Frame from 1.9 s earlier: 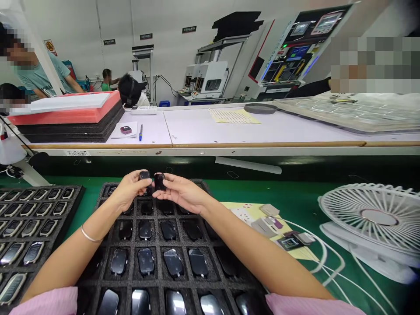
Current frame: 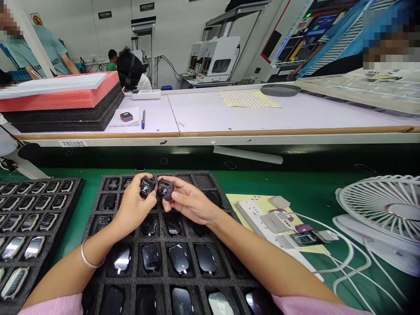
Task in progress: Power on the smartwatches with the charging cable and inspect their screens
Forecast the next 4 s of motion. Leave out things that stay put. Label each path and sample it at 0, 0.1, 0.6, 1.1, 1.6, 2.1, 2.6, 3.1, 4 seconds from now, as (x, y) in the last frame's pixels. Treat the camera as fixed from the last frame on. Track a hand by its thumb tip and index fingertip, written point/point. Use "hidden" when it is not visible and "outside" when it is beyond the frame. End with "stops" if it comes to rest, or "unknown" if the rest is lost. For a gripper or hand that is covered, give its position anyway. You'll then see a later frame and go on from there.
black smartwatch: (147, 186) (147, 187) (147, 186) (147, 187) (147, 186) (148, 186) (146, 183) (154, 184) (156, 187)
left hand: (154, 193)/(152, 178) (154, 192)/(152, 178) (155, 193)/(153, 178) (155, 193)/(153, 178) (155, 191)/(153, 178) (155, 192)/(153, 178) (156, 183)/(149, 174) (154, 183)/(153, 174) (159, 189)/(155, 180)
right hand: (172, 195)/(159, 180) (172, 195)/(159, 179) (172, 195)/(160, 180) (173, 195)/(160, 180) (174, 195)/(161, 180) (174, 195)/(161, 180) (171, 186)/(161, 176) (172, 184)/(166, 174) (169, 190)/(167, 178)

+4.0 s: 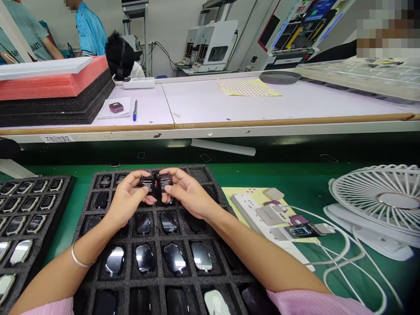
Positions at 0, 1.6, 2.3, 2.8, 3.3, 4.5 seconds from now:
black smartwatch: (148, 185) (150, 186) (150, 184) (144, 189) (134, 198) (141, 182)
purple smartwatch: (165, 184) (167, 184) (166, 183) (162, 190) (203, 262) (167, 185)
right hand: (162, 187)/(160, 174) (163, 189)/(162, 177) (163, 189)/(161, 176) (164, 208)/(156, 177) (208, 288)/(177, 236) (175, 174)/(165, 174)

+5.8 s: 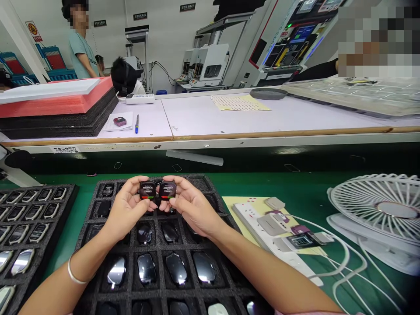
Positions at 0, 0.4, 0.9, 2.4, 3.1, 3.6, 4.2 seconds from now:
black smartwatch: (148, 191) (147, 190) (146, 189) (152, 192) (152, 193) (146, 175) (124, 69)
purple smartwatch: (167, 191) (166, 190) (165, 189) (170, 190) (170, 190) (166, 174) (157, 62)
left hand: (153, 201)/(147, 180) (153, 201)/(147, 178) (154, 200)/(147, 179) (151, 199)/(150, 182) (151, 200)/(151, 182) (145, 181)/(146, 162) (137, 91)/(121, 39)
right hand: (168, 200)/(163, 180) (167, 201)/(163, 179) (166, 201)/(161, 179) (165, 199)/(164, 182) (166, 198)/(165, 182) (173, 163)/(160, 163) (162, 81)/(152, 33)

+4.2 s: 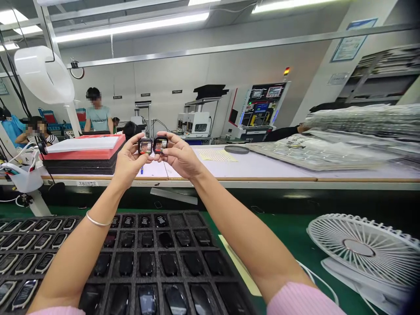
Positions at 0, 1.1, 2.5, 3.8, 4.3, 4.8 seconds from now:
black smartwatch: (145, 146) (145, 143) (153, 213) (153, 215) (151, 213) (156, 212)
purple smartwatch: (160, 145) (162, 143) (166, 211) (167, 213) (166, 211) (172, 207)
left hand: (151, 156)/(144, 135) (155, 151)/(146, 130) (157, 217)/(153, 203) (153, 217)/(153, 205) (151, 212)/(150, 204) (163, 219)/(157, 202)
right hand: (162, 153)/(158, 135) (163, 152)/(159, 132) (165, 216)/(161, 204) (165, 217)/(161, 206) (164, 216)/(162, 205) (173, 216)/(167, 201)

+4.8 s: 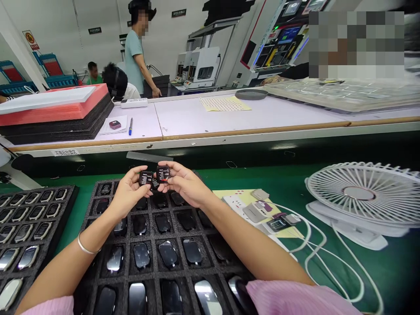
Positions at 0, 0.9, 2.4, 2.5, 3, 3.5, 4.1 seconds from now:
black smartwatch: (146, 179) (171, 180) stops
purple smartwatch: (163, 173) (191, 177) (187, 179) stops
black smartwatch: (102, 207) hidden (128, 185) (128, 187) stops
purple smartwatch: (120, 205) (120, 205) (142, 186) (141, 188) stops
left hand: (153, 186)/(146, 168) (144, 175)/(142, 164) (137, 188)/(133, 180) (137, 190)/(133, 181) (136, 192)/(132, 181) stops
right hand: (164, 181)/(158, 165) (187, 181)/(181, 170) (143, 189)/(137, 179) (144, 190)/(137, 181) (146, 192)/(137, 181) stops

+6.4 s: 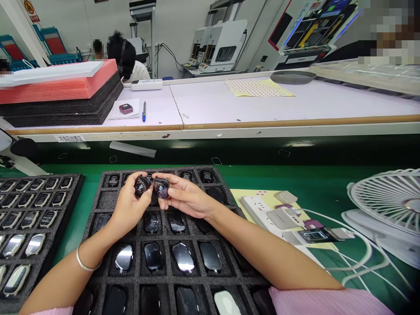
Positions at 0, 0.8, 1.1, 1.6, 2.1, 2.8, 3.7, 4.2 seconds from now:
black smartwatch: (142, 186) (146, 181) (148, 181) (150, 183) (148, 184) (150, 185) stops
purple smartwatch: (161, 187) (165, 178) (166, 179) stops
left hand: (150, 188)/(146, 175) (146, 177)/(144, 169) (151, 182)/(146, 167) (153, 188)/(148, 176) (153, 186)/(147, 177) (153, 184)/(149, 176) (152, 186)/(149, 177) (153, 191)/(152, 179)
right hand: (167, 191)/(152, 177) (168, 178)/(160, 168) (166, 185)/(161, 172) (164, 183)/(159, 174) (164, 189)/(159, 174) (162, 187)/(160, 174) stops

